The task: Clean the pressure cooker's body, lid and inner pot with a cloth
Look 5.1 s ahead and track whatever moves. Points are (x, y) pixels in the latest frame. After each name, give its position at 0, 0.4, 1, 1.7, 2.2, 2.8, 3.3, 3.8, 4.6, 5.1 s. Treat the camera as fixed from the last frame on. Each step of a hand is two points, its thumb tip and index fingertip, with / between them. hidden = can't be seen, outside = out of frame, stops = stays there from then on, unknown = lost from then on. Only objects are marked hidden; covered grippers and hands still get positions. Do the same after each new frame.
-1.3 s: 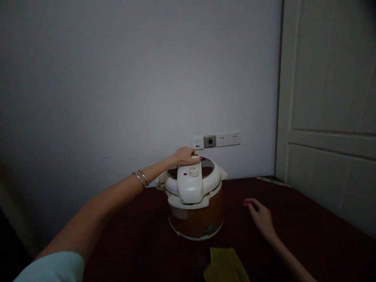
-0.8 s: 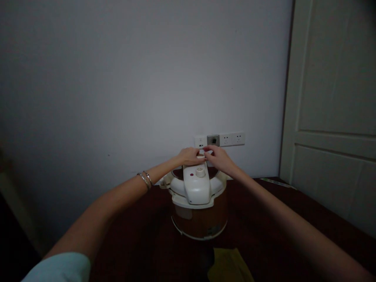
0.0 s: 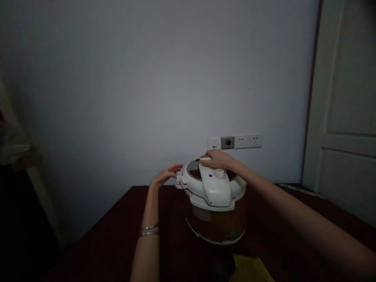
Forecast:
left hand: (176, 176)/(184, 167) (181, 182)/(183, 169) (178, 180)/(176, 164) (175, 181)/(175, 170) (176, 181)/(177, 170) stops

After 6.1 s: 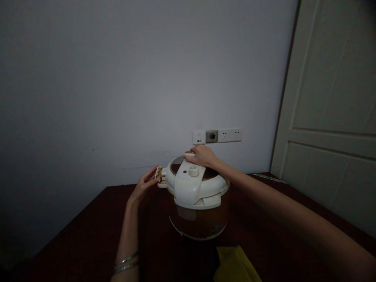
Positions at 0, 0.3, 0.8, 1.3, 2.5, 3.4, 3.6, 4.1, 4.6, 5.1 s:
left hand: (159, 179)/(159, 167) (159, 179)/(159, 166) (159, 179)/(159, 166) (159, 179)/(159, 167) (159, 179)/(160, 166) (161, 178)/(161, 166) (161, 178)/(161, 166) (163, 177)/(163, 166) (164, 179)/(167, 167) (160, 174)/(164, 165)

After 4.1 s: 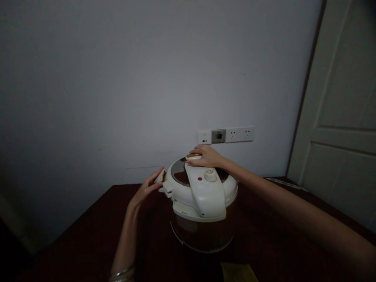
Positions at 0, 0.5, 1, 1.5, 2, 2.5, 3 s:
left hand: (163, 182)/(164, 168) (164, 183)/(168, 170) (159, 178)/(165, 167) (157, 169)/(159, 163) (123, 181)/(129, 172) (154, 175)/(158, 169) (165, 172)/(168, 184)
right hand: (188, 163)/(191, 159) (187, 163)/(190, 159) (187, 163)/(189, 158) (187, 165)/(188, 154) (244, 194)/(233, 183) (283, 234)/(266, 217) (246, 167)/(243, 170)

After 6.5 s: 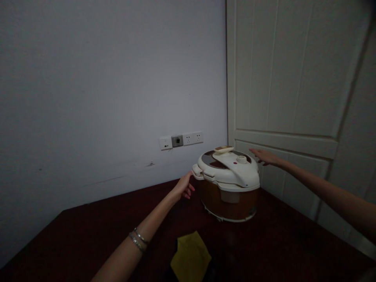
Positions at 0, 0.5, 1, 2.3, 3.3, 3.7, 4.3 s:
yellow and grey cloth: (190, 257) (190, 257) (177, 266) (172, 234) (172, 234) (176, 233) (174, 238)
left hand: (190, 171)/(192, 178) (164, 203)/(164, 205) (148, 222)/(149, 221) (160, 224)/(161, 219) (160, 225)/(161, 219) (165, 230)/(170, 225) (165, 245)/(169, 242)

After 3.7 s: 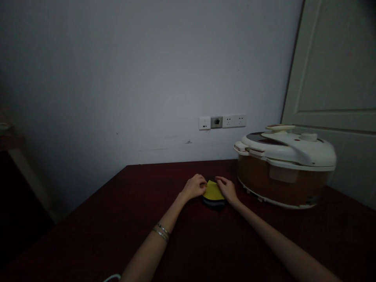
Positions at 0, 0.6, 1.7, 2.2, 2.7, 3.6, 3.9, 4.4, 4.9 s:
yellow and grey cloth: (213, 193) (212, 194) (158, 206) (158, 172) (155, 219) (223, 236) stops
left hand: (204, 188)/(208, 186) (205, 196)/(207, 197) (147, 173)/(150, 174) (125, 179)/(131, 179) (141, 221)/(148, 207) unknown
right hand: (218, 180)/(214, 178) (219, 182)/(214, 179) (178, 202)/(176, 204) (177, 180)/(171, 178) unknown

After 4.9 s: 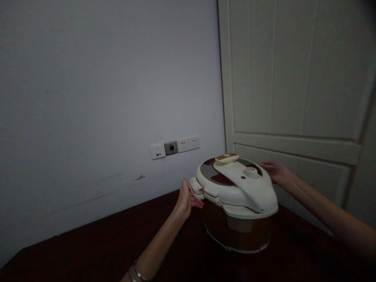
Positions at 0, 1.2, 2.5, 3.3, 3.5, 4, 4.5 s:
orange and white pressure cooker: (238, 213) (205, 230) (206, 230) (218, 222) stops
white pressure cooker lid: (235, 176) (190, 187) (194, 187) (204, 179) stops
right hand: (265, 159)/(262, 166) (217, 167)/(207, 163) (214, 177)/(207, 171) (232, 200)/(226, 200) (233, 208)/(223, 204) stops

